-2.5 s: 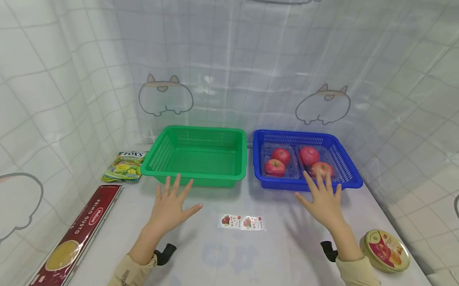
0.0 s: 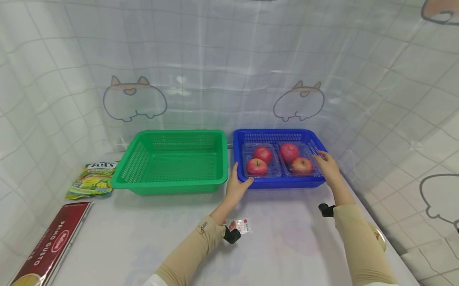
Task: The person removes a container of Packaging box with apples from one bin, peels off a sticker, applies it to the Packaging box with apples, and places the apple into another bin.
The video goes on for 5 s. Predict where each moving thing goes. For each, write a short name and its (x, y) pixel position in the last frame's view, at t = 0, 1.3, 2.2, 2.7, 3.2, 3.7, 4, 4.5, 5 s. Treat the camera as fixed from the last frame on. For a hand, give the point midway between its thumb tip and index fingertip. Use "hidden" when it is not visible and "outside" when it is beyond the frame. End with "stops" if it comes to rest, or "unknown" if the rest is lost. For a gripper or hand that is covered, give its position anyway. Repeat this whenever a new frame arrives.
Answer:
clear plastic box with two apples: (296, 160) (294, 160) (299, 156) (298, 149) (289, 145) (278, 148) (273, 150) (269, 151) (266, 154)
left hand: (238, 170) (239, 172) (239, 172) (238, 171) (248, 163) (254, 151) (248, 151) (241, 149) (235, 145)
right hand: (312, 152) (304, 156) (311, 153) (311, 148) (304, 146) (291, 153) (284, 157) (276, 160) (296, 147)

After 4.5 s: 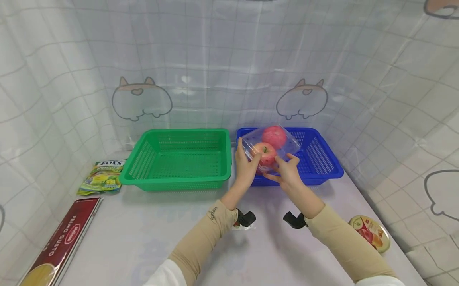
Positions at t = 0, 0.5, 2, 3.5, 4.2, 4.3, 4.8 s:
clear plastic box with two apples: (270, 146) (268, 149) (246, 166) (237, 203) stops
white fruit label sticker: (244, 227) (244, 227) (244, 227) hidden hidden (241, 232) (244, 243)
clear sticker backing strip with a label: (237, 227) (237, 227) (237, 227) (237, 227) (231, 228) (232, 232) (234, 243)
left hand: (244, 145) (238, 141) (211, 154) (197, 192) (207, 241) (207, 246) (207, 260)
right hand: (279, 156) (298, 143) (269, 163) (260, 199) (257, 200) (256, 201) (252, 200)

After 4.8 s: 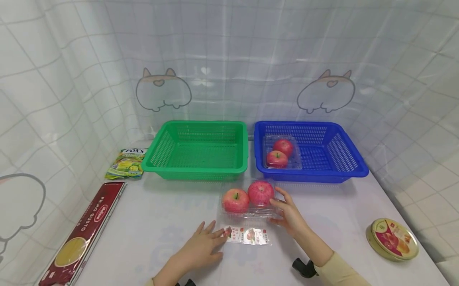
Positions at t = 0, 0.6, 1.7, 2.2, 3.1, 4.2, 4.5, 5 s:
white fruit label sticker: (256, 236) (257, 238) (257, 238) (257, 238) (254, 252) stops
clear sticker backing strip with a label: (246, 235) (246, 238) (246, 238) (246, 238) (244, 250) (244, 253) (243, 254) (236, 256)
left hand: (220, 249) (220, 250) (223, 243) (225, 241) (223, 252) (236, 253) (232, 255) (228, 253)
right hand: (267, 195) (266, 195) (273, 193) (269, 199) (249, 250) (249, 241) (246, 250) (246, 249)

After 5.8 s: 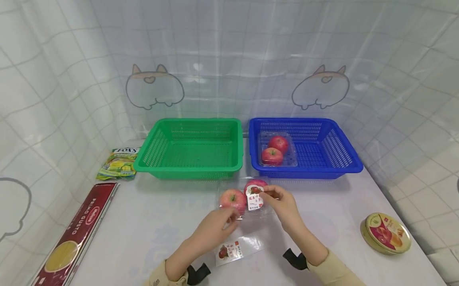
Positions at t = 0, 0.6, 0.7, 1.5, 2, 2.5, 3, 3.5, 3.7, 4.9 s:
clear plastic box with two apples: (244, 198) (244, 198) (244, 198) (244, 198) (245, 198) (245, 198) (245, 200) (244, 204) (246, 204) (247, 189)
white fruit label sticker: (255, 198) (245, 192) (244, 192) (244, 194) (244, 195) (245, 195) (244, 196) (246, 200) (249, 200) (249, 180)
left hand: (233, 222) (235, 195) (235, 195) (235, 197) (233, 193) (219, 186) (217, 189) (208, 188) (207, 186) (214, 190)
right hand: (255, 195) (243, 194) (242, 195) (241, 196) (244, 197) (264, 189) (261, 191) (262, 188) (262, 183) (268, 155)

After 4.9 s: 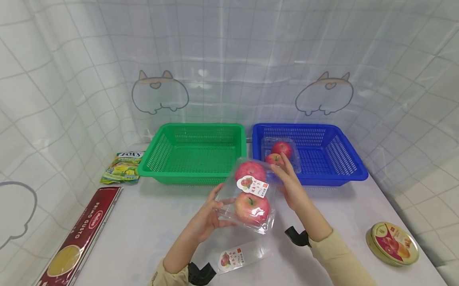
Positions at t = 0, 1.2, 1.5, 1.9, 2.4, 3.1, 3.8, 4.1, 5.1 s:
clear plastic box with two apples: (250, 195) (226, 164) (223, 159) (219, 151) (215, 147) (217, 144) (216, 150) (218, 152) (219, 154)
white fruit label sticker: (252, 186) (227, 157) (223, 152) (218, 145) (216, 139) (217, 138) (217, 144) (218, 146) (220, 148)
left hand: (217, 195) (197, 175) (194, 170) (189, 163) (170, 158) (139, 167) unknown
right hand: (271, 160) (243, 175) (239, 170) (231, 162) (227, 156) (225, 152) (224, 155) (224, 155) (227, 152)

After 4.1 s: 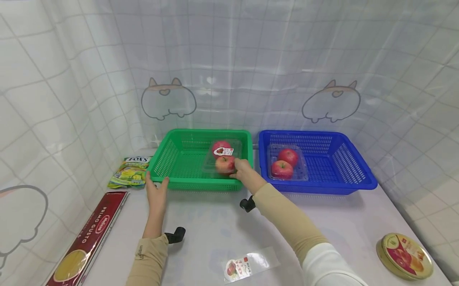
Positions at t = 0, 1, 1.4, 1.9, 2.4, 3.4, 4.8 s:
left hand: (147, 173) (147, 174) (146, 174) (152, 172) (170, 166) (220, 154) (269, 165)
right hand: (230, 161) (232, 157) (234, 151) (241, 146) (256, 150) (290, 151) (303, 156)

